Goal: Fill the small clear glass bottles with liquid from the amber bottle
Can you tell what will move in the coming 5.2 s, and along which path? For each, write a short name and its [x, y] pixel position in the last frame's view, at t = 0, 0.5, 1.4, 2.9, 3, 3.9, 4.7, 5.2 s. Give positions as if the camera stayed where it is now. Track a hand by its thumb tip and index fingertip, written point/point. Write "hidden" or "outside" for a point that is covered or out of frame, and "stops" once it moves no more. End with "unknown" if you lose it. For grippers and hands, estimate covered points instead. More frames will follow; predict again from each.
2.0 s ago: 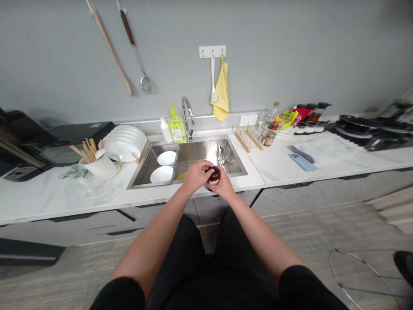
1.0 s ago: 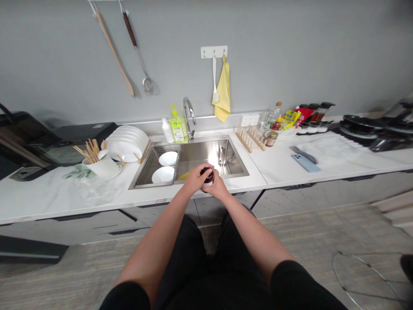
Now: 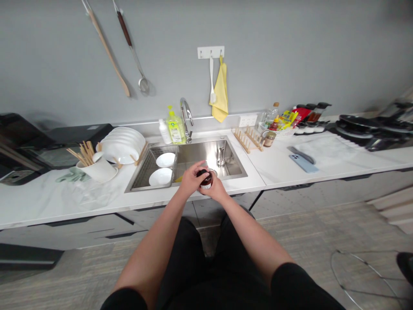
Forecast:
amber bottle with white label: [205, 179] [200, 179] hidden [111, 192] [109, 192] [199, 185] [262, 169] [260, 168]
black bottle cap: [203, 174] [199, 175] hidden hidden [94, 182] [196, 177] [268, 160] [265, 159]
left hand: [209, 173]/[207, 163] [207, 184]/[201, 168] unknown
right hand: [199, 189]/[203, 171] [197, 195]/[198, 176] [198, 195]/[195, 181] [218, 179]/[220, 185] [217, 178]/[220, 185] [194, 198]/[199, 172] [253, 173]/[268, 164] [234, 185]/[234, 179]

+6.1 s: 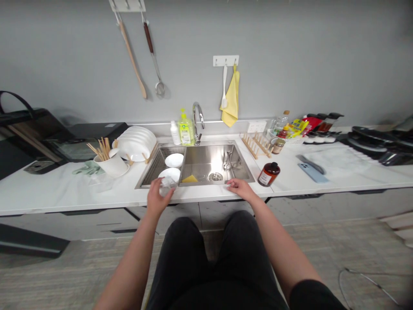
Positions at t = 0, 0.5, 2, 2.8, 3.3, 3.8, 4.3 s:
small clear glass bottle: [166, 186] [192, 183] [203, 183] stops
white pump top with tube: [163, 183] [191, 179] [200, 176] stops
left hand: [173, 188]/[166, 179] [195, 188]/[193, 177] [202, 179]/[204, 176] [199, 181]/[200, 169] stops
right hand: [227, 188]/[227, 186] [228, 187]/[228, 185] [202, 193]/[203, 177] [201, 193]/[202, 176] stops

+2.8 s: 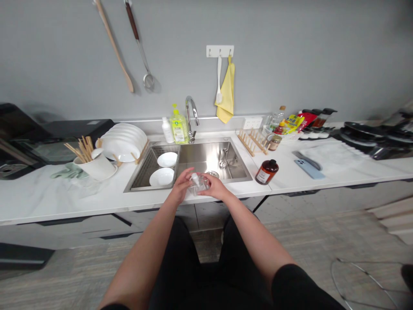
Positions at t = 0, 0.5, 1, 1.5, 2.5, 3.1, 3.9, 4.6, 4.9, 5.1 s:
white pump top with tube: [194, 177] [194, 177] [193, 176] [194, 177] [193, 178] [188, 170] [186, 171] [142, 182] [107, 195] [110, 193]
left hand: [194, 182]/[194, 169] [195, 182]/[192, 170] [194, 181]/[194, 168] [196, 181]/[193, 170] [198, 184]/[194, 176] [191, 174]/[187, 167] [190, 174]/[185, 167] [144, 186]/[135, 182] [114, 193]/[107, 196] [118, 193]/[111, 195]

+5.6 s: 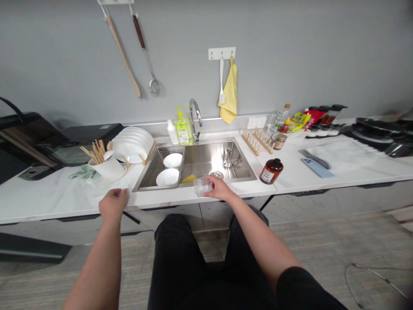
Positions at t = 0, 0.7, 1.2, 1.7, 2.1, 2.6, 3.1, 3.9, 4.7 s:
amber bottle with white label: [271, 171] [271, 171] [271, 171] [271, 171] [271, 175] [230, 225] [216, 221] [218, 226] [219, 223]
black bottle cap: [277, 161] [277, 161] [277, 161] [277, 161] [276, 167] [229, 213] [212, 210] [214, 216] [208, 207]
left hand: [127, 190]/[121, 193] [185, 186]/[184, 181] [192, 186]/[192, 181] [190, 185]/[190, 179] [189, 184]/[189, 179] [228, 215]/[237, 199] [219, 212]/[217, 197] [219, 217]/[220, 198] [214, 208]/[212, 200]
right hand: [203, 196]/[202, 181] [210, 196]/[211, 175] [214, 195]/[218, 175] [264, 176]/[289, 168] [259, 179]/[271, 174] [220, 241]/[223, 207] [206, 233]/[212, 205] [207, 240]/[212, 208] [208, 238]/[214, 207]

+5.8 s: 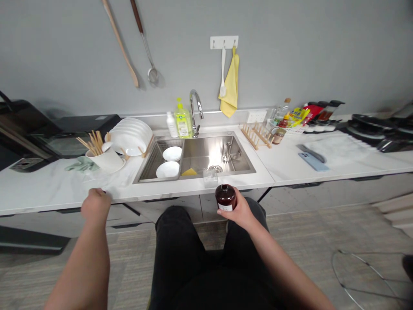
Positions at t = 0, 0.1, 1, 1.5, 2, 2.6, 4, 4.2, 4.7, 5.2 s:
amber bottle with white label: [226, 198] [226, 198] [223, 200] [207, 210] [188, 208] [174, 192] [197, 147] stops
small clear glass bottle: [210, 178] [210, 178] [210, 178] [210, 178] [210, 178] [211, 175] [211, 148] stops
left hand: [105, 191]/[101, 196] [106, 190]/[100, 195] [146, 195]/[144, 192] [216, 223]/[204, 195] [199, 214]/[186, 195] [184, 197]/[172, 184] [202, 153]/[198, 143] stops
right hand: [217, 210]/[223, 188] [218, 210]/[224, 187] [214, 213]/[220, 190] [199, 228]/[206, 195] [222, 194]/[221, 189] [209, 185]/[210, 168] [211, 154]/[210, 145] [210, 155]/[210, 146] stops

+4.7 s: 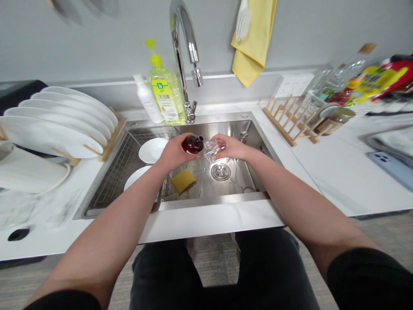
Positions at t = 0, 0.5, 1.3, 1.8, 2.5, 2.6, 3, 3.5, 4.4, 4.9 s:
left hand: [199, 157]/[195, 137] [196, 156]/[194, 135] [193, 154]/[194, 136] stops

